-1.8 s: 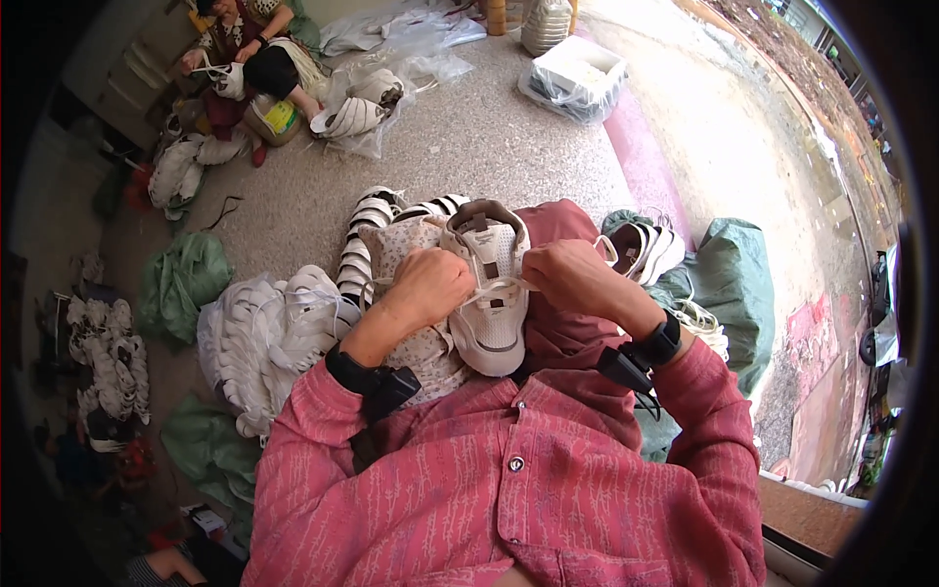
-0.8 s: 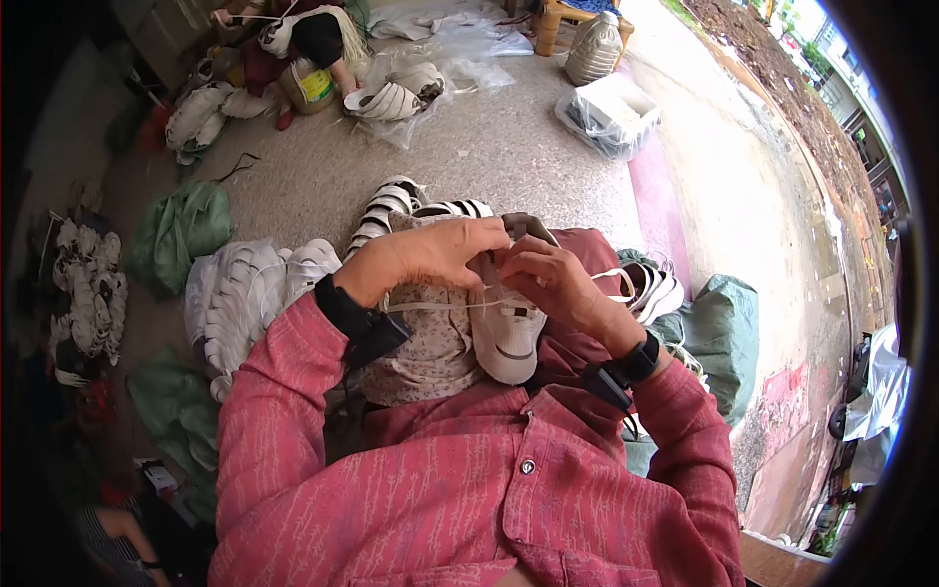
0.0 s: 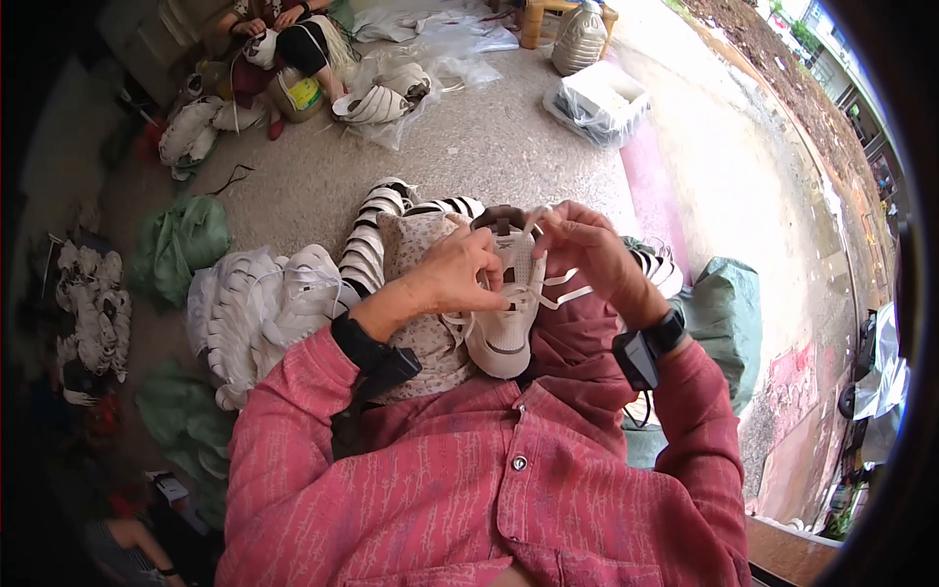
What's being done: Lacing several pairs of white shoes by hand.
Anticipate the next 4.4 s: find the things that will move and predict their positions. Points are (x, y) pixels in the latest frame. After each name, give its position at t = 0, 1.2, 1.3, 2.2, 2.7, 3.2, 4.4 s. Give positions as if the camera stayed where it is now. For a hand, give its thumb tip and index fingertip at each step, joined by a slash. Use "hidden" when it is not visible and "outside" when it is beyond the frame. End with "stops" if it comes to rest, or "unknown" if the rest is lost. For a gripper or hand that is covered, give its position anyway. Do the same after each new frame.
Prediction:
flat white shoelace: (525, 286) (528, 292) (529, 291) (478, 263) (504, 278) (510, 272) (551, 280)
left hand: (497, 303)/(489, 287) (518, 279)/(520, 273) (520, 279)/(522, 273) (296, 171)/(296, 149) (496, 230)/(495, 219) (507, 231)/(505, 243) (512, 279)/(504, 263)
right hand: (557, 215)/(550, 225) (548, 290)/(543, 263) (544, 290)/(545, 263) (542, 241)/(540, 229) (515, 247)/(522, 232) (530, 241)/(533, 228) (787, 307)/(786, 284)

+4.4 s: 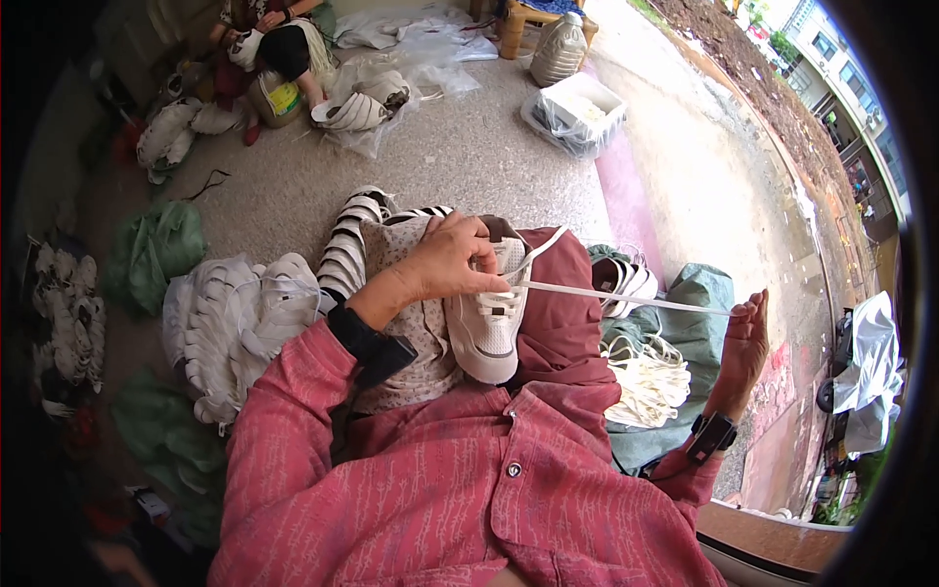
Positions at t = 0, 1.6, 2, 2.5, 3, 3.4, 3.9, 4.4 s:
flat white shoelace: (531, 288) (490, 295) (491, 295) (486, 299) (495, 287) (514, 282) (475, 273) (463, 275)
left hand: (497, 287)/(488, 272) (505, 253)/(515, 248) (504, 249)/(514, 247) (505, 247)/(513, 244) (505, 239)/(513, 238) (503, 231)/(506, 238) (348, 185)/(355, 217) (290, 316)/(287, 296)
right hand: (763, 309)/(761, 287) (515, 286)/(513, 280) (516, 284)/(517, 276) (493, 285)/(488, 269) (358, 217)/(372, 216) (469, 115)/(471, 109) (520, 289)/(518, 276) (513, 289)/(512, 268)

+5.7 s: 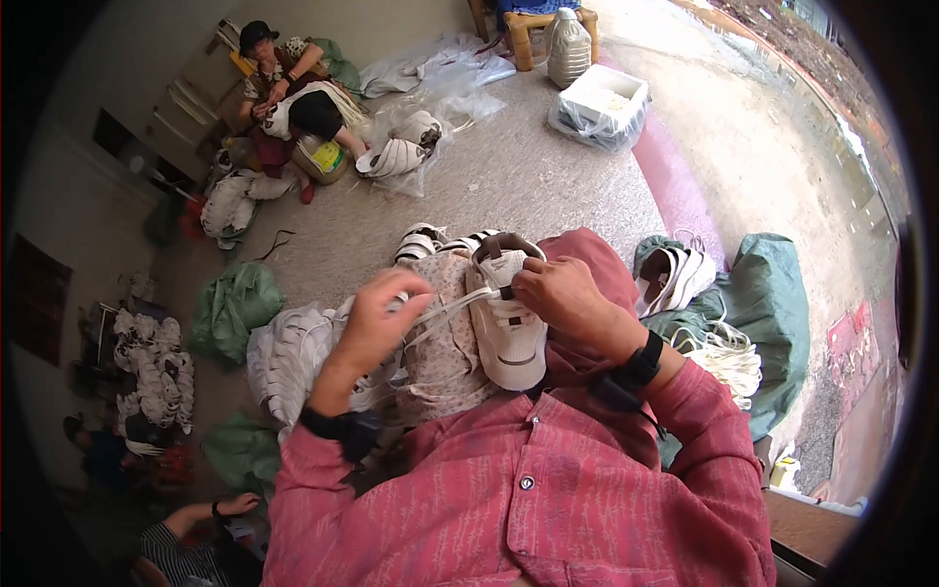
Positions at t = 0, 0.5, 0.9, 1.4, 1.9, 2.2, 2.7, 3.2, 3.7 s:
flat white shoelace: (472, 296) (506, 302) (512, 305) (501, 287) (484, 285) (508, 301) (509, 309) stops
left hand: (425, 302)/(425, 294) (498, 294)/(490, 286) (494, 300)/(490, 297) (461, 292)/(467, 285) (441, 286)/(457, 246) (509, 286)/(512, 254) (504, 285)/(508, 252) stops
right hand: (527, 297)/(529, 291) (520, 299)/(527, 292) (531, 321)/(526, 305) (503, 251)/(506, 235) (513, 255)/(519, 260) (523, 251)/(521, 260) (509, 284)/(505, 269) stops

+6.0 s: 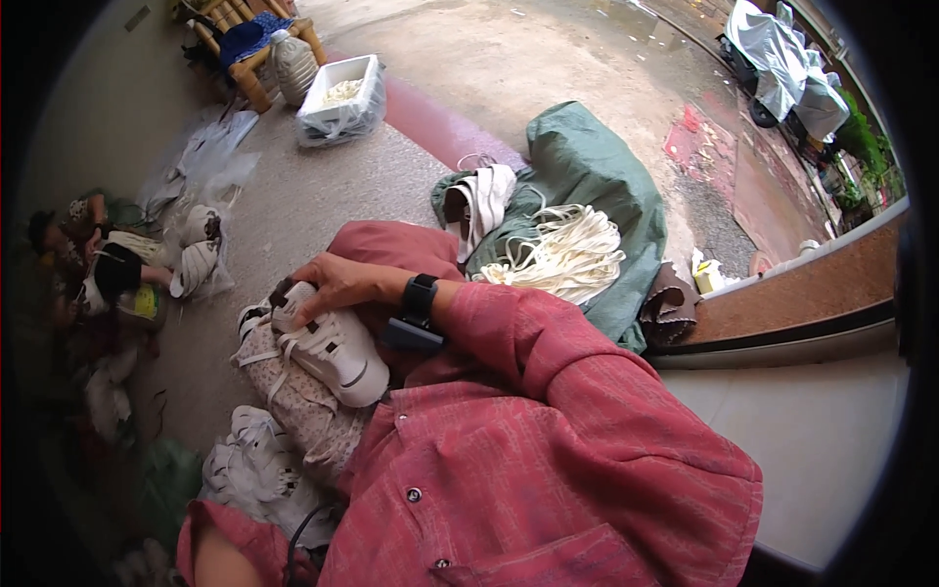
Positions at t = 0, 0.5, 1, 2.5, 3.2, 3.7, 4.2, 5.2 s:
flat white shoelace: (311, 339) (311, 339) (311, 339) (320, 334) (327, 329) (330, 335) (204, 404) (307, 348)
right hand: (299, 325)/(284, 308) (299, 326)/(286, 308) (312, 319)/(299, 300) (314, 312)/(303, 304) (305, 306)/(296, 304) (305, 307)/(294, 304) (306, 310)/(301, 307) (304, 303)/(304, 305)

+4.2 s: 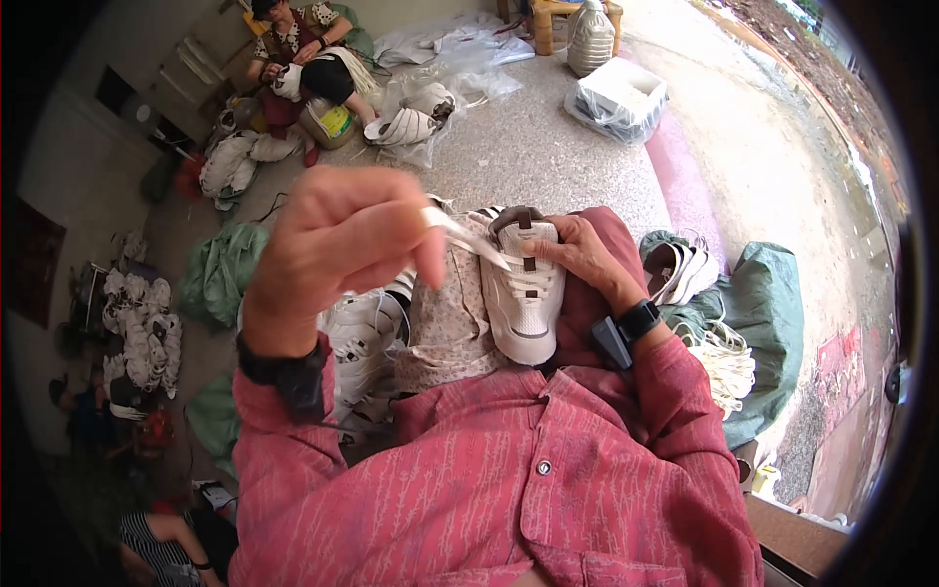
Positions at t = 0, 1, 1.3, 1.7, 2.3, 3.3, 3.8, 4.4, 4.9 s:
flat white shoelace: (508, 269) (511, 278) (515, 281) (512, 279) (517, 282) stops
left hand: (422, 215)/(415, 273) (514, 259)/(515, 254) (518, 266)/(515, 261) (505, 252)/(510, 251) (512, 265)/(512, 258) (522, 258)/(522, 242) (520, 262)/(517, 244) (519, 258)/(518, 210) (523, 275)/(536, 233)
right hand: (527, 247)/(520, 240) (530, 240)/(523, 241) (535, 234)/(528, 238) (533, 236)/(524, 236) (534, 237)/(523, 236) (532, 237)/(522, 236) (533, 239)/(522, 236) (532, 240)/(522, 239) (543, 275)/(542, 274)

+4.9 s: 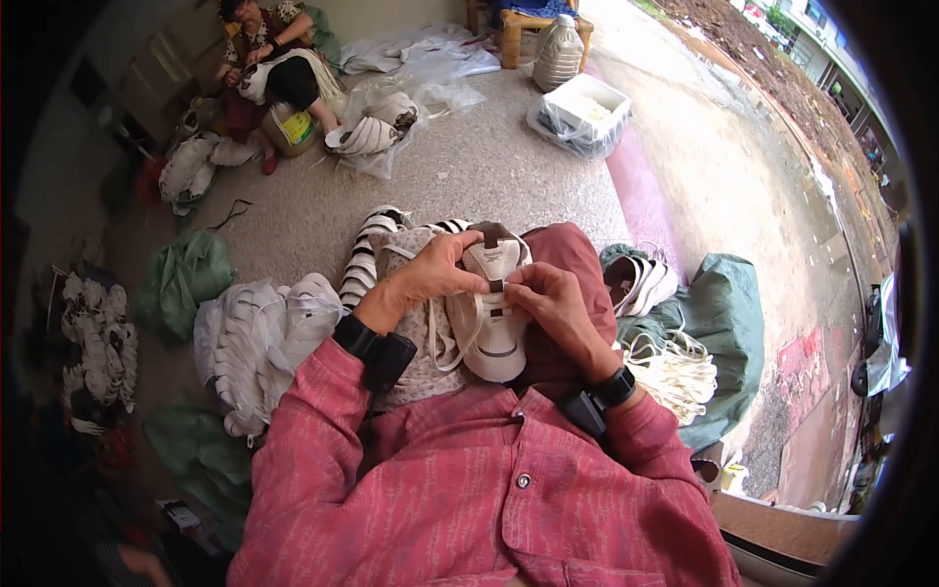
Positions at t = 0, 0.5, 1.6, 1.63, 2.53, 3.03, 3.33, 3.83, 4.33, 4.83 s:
flat white shoelace: (483, 301) (485, 299) (515, 282) (515, 282) (521, 277) (518, 282) (520, 279) (506, 280) (522, 281) (508, 285)
left hand: (489, 290)/(501, 248) (490, 267)/(503, 245) (487, 288)/(499, 240) (487, 289)/(498, 241) (484, 278)/(498, 240) (491, 248)/(498, 236) (484, 252)/(477, 222) (444, 269)/(429, 265) (508, 265)/(510, 256) (507, 274)/(507, 268)
right hand: (509, 290)/(508, 290) (546, 262)/(541, 268) (582, 285)/(572, 285) (560, 294)/(547, 299) (634, 244)/(622, 247) (669, 281)/(656, 279) (712, 270)/(696, 263) (729, 258)/(719, 245) (638, 250)/(630, 253) (534, 280)/(531, 276)

